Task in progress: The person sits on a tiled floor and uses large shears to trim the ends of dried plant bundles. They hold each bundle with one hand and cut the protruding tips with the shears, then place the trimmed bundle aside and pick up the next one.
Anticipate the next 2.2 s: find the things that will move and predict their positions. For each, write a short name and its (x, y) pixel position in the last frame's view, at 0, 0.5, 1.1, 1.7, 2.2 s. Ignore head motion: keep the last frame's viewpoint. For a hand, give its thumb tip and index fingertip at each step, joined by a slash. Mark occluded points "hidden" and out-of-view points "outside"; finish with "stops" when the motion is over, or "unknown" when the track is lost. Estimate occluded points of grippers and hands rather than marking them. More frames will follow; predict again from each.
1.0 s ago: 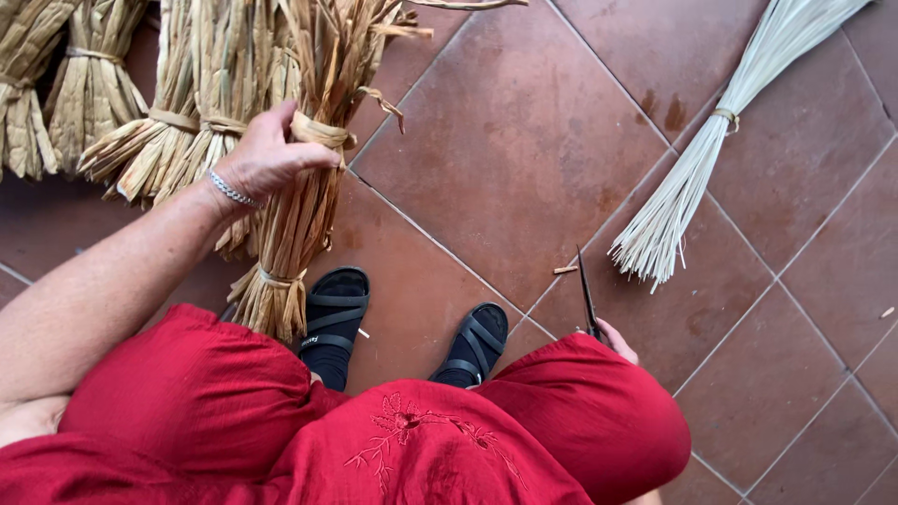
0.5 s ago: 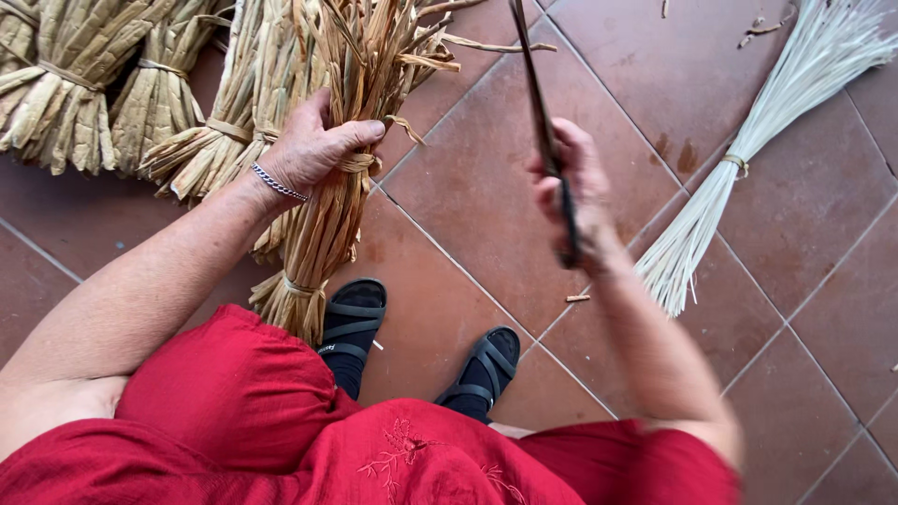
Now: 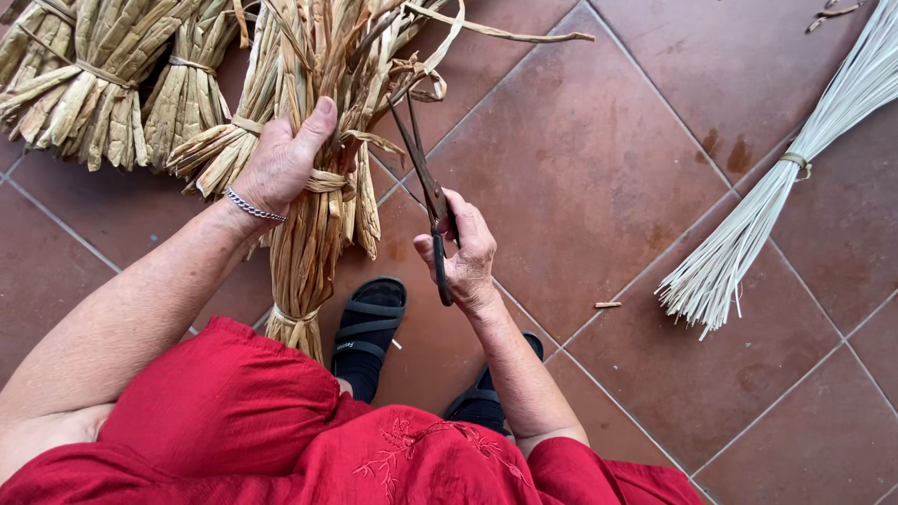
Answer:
brown dried plant bundle: (317, 180) (317, 185) (320, 187) (328, 206) (321, 197)
large black-handled shears: (434, 202) (439, 205) (455, 187) (458, 199) (446, 189)
left hand: (328, 104)/(344, 125) (331, 108)/(337, 141) (325, 118)/(342, 138) (341, 138)/(356, 156) (328, 123)/(338, 143)
right hand: (414, 236)/(444, 191) (415, 228)/(442, 187) (438, 225)/(464, 171) (434, 218)/(464, 176) (420, 230)/(457, 173)

